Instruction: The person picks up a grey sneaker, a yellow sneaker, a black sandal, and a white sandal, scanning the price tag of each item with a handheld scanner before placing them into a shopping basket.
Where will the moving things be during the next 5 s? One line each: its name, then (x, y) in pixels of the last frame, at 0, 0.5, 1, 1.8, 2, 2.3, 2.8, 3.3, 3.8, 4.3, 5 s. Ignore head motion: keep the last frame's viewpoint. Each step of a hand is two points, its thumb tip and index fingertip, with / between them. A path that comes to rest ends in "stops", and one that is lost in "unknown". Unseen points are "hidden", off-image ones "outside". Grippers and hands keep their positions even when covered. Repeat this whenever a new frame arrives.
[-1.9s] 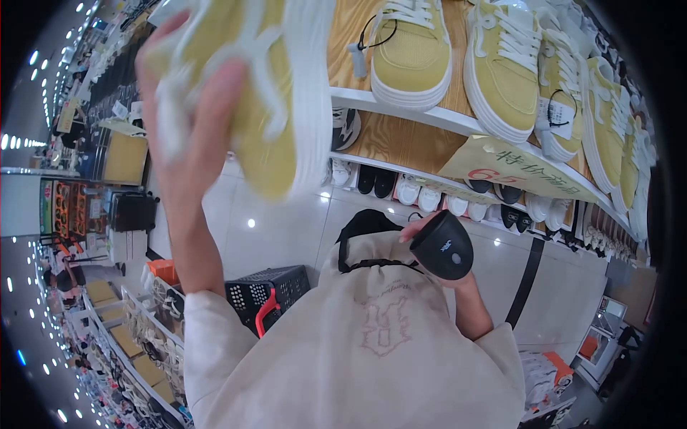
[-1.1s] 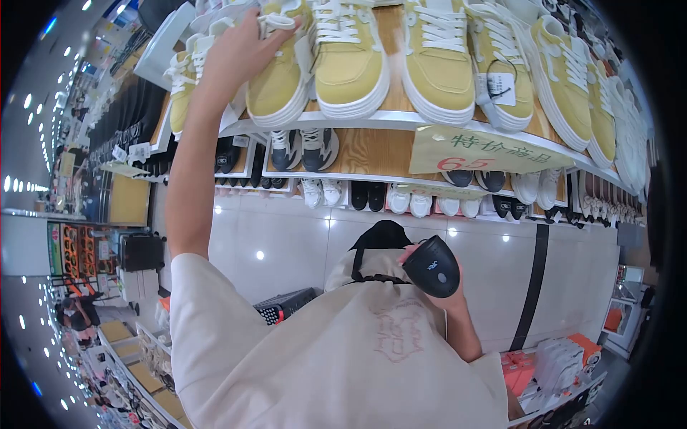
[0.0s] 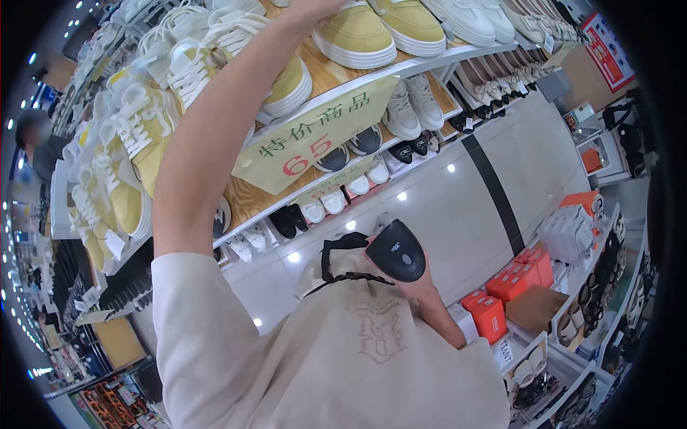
black handheld barcode scanner: (396, 251) (438, 230) (465, 226) (514, 261) (524, 247) (544, 209) (527, 156) (506, 112) (500, 95) (495, 91) (427, 130)
yellow sneaker with white sole: (352, 30) (350, 85) (405, 196) (440, 175) (462, 167) (488, 148) (521, 150) (319, 20) (338, 15) (350, 16) (342, 21)
yellow sneaker with white sole: (199, 84) (199, 84) (199, 84) (199, 84) (199, 84) (199, 84) (199, 84) (199, 84) (199, 84) (199, 84) (206, 96)
left hand: outside (307, 48)/(285, 17) (382, 201)/(378, 135) (431, 158)/(469, 180) (453, 143)/(485, 170) (472, 125)/(500, 142) (502, 152)/(495, 121) (341, 28)/(304, 31) outside outside (224, 77)/(159, 82)
right hand: (379, 270)/(379, 246) (409, 228)/(409, 213) (440, 217)/(453, 183) (492, 246)/(510, 217) (507, 236)/(520, 214) (529, 197)/(532, 184) (517, 164)/(520, 155) (489, 111)/(482, 107) (485, 99)/(477, 93) (485, 104)/(478, 100) (407, 145)/(404, 138)

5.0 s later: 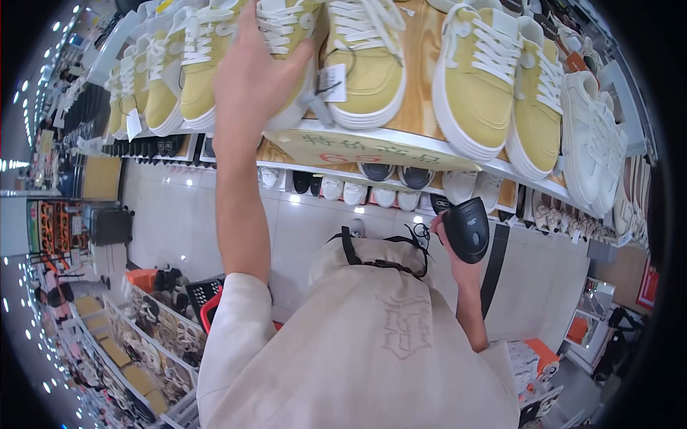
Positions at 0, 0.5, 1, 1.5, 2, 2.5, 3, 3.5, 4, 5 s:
black handheld barcode scanner: (466, 230) (397, 234) (342, 246) (389, 240) (404, 109) (395, 99) (450, 196) (402, 192) (336, 289) (453, 282)
yellow sneaker with white sole: (286, 54) (271, 199) (294, 207) (272, 189) (239, 83) (287, 43) (311, 44) (301, 64) stops
yellow sneaker with price tag: (365, 59) (365, 59) (365, 59) (365, 59) (365, 59) (361, 55) (356, 99) (358, 106) (299, 137) (338, 199)
left hand: (315, 47)/(247, 9) (219, 229)/(252, 211) (228, 230)/(261, 213) (185, 248)/(201, 208) (204, 98)/(150, 75) (257, 39)/(188, 16) (291, 44)/(230, 9) (290, 180)/(250, 129) (311, 235)/(209, 162) (225, 237)/(258, 183)
right hand: (438, 227)/(441, 219) (363, 239)/(368, 221) (311, 254)/(311, 235) (349, 246)/(355, 236) (335, 136)/(387, 101) (337, 121)/(380, 97) (379, 179)/(427, 137) (330, 195)/(389, 133) (290, 251)/(331, 178) (408, 272)/(460, 230)

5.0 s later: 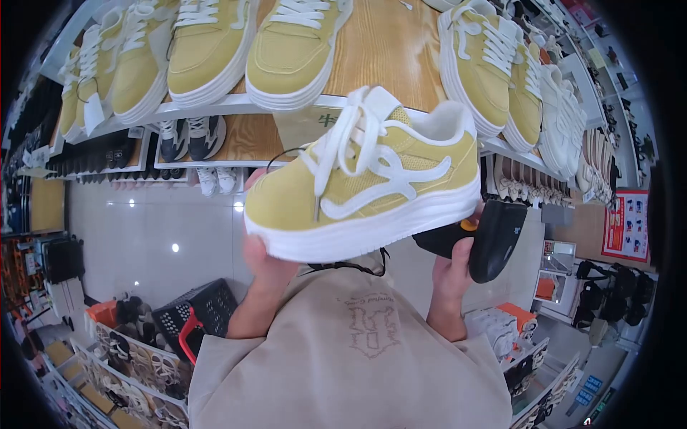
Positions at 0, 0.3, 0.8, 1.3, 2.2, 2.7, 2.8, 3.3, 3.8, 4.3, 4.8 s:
black handheld barcode scanner: (495, 239) (472, 246) (485, 262) hidden hidden (445, 232) (443, 243) (466, 305) (465, 347) (456, 341) (437, 326)
yellow sneaker with price tag: (367, 180) (390, 198) (445, 202) (461, 217) (400, 220) (351, 212) (344, 227) (334, 300) (345, 339) (358, 354) (377, 342)
left hand: (246, 240)/(266, 172) (359, 303)/(298, 222) (398, 304)/(412, 322) (410, 306)/(434, 311) (384, 240)/(343, 163) (343, 246)/(307, 197) (339, 258)/(315, 211) (306, 322)/(315, 279) (319, 360)/(325, 326) (390, 355)/(391, 305) (396, 340)/(410, 316)
right hand: (457, 238)/(486, 196) (442, 258)/(454, 194) (460, 267)/(444, 222) unknown

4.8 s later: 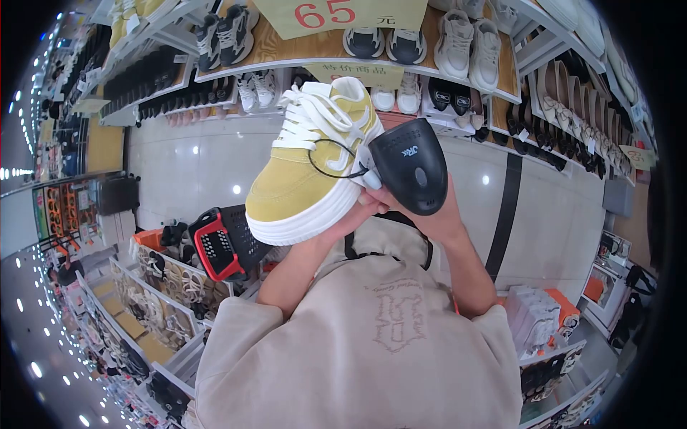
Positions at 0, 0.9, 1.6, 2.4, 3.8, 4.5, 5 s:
black handheld barcode scanner: (410, 166) (441, 160) (438, 158) (436, 216) (484, 161) outside outside
yellow sneaker with price tag: (313, 163) (301, 135) (322, 119) (347, 112) (345, 80) outside outside
left hand: (346, 174)/(377, 155) (316, 160)/(293, 142) (366, 175)/(312, 128) (368, 181)/(308, 111) (339, 130)/(331, 85) outside outside
right hand: (380, 198)/(389, 167) (402, 184)/(407, 168) (402, 182)/(406, 164) (450, 228)/(453, 202) (455, 183)/(459, 136) (323, 6)/outside outside

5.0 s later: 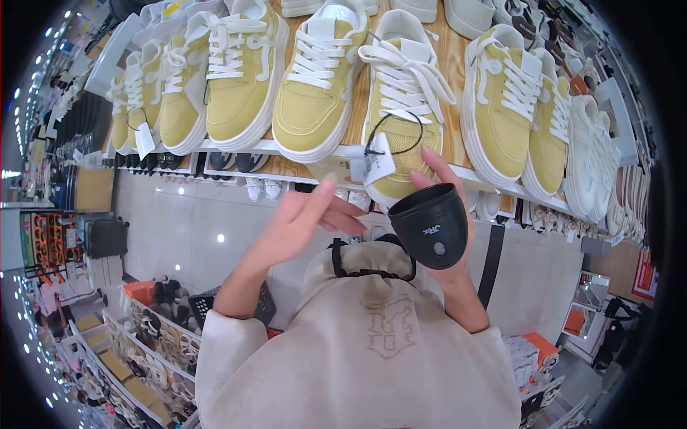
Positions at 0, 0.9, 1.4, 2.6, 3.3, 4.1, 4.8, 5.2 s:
black handheld barcode scanner: (430, 225) (475, 169) (480, 222) (253, 358) (183, 341) (161, 331) (165, 338) (171, 338)
yellow sneaker with white sole: (319, 80) (322, 85) (333, 135) (240, 352) (204, 359) (185, 354) (193, 355) (198, 353)
yellow sneaker with price tag: (403, 107) (398, 100) (418, 130) (232, 338) (190, 342) (173, 338) (176, 341) (181, 341)
left hand: (330, 179)/(355, 210) (363, 83)/(308, 29) (387, 171)/(298, 110) (220, 375)/(222, 360) (192, 366)/(186, 365) (171, 357)/(170, 354) (171, 351)/(177, 348) (177, 350)/(181, 345)
right hand: (396, 223)/(409, 182) (432, 181)/(449, 126) (436, 221)/(467, 157) (254, 364)/(235, 344) (191, 353)/(179, 336) (164, 336)/(159, 329) (167, 342)/(163, 335) (174, 340)/(169, 337)

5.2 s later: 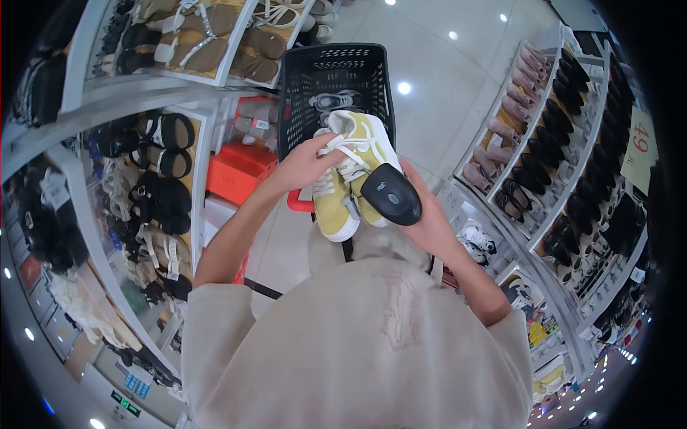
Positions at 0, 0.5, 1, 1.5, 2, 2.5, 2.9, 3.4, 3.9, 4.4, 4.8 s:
black handheld barcode scanner: (392, 194) (434, 179) (427, 194) (426, 209) (418, 216) (361, 262) (303, 290) (299, 281) (266, 291) (266, 269) (255, 239)
yellow sneaker with white sole: (333, 195) (339, 109) (340, 95) (335, 92) (335, 92) (335, 92) (335, 92) (335, 92) (335, 92) (335, 92) hidden
yellow sneaker with price tag: (363, 159) (343, 83) (337, 78) stops
black strappy sandal: (163, 218) (163, 218) (163, 218) (163, 218) (163, 218) (163, 218) (163, 218) (163, 218) (163, 218) (157, 229) (189, 285)
left hand: (347, 155)/(350, 145) (330, 83)/(327, 81) (330, 76)/(322, 81) (343, 92)/(345, 95) (361, 218)/(373, 215) (297, 280)/(291, 279) (261, 313)/(257, 312) (210, 293)/(212, 284) (175, 225)/(190, 222) (166, 243)/(179, 231) (206, 320)/(202, 296)
right hand: (390, 215)/(392, 173) (415, 181)/(419, 164) (412, 192)/(417, 186) (409, 207)/(412, 197) (407, 231)/(413, 218) (341, 270)/(342, 260) (293, 299)/(297, 287) (296, 296)/(297, 277) (269, 299)/(265, 293) (272, 279)/(259, 266) (260, 256)/(254, 240)

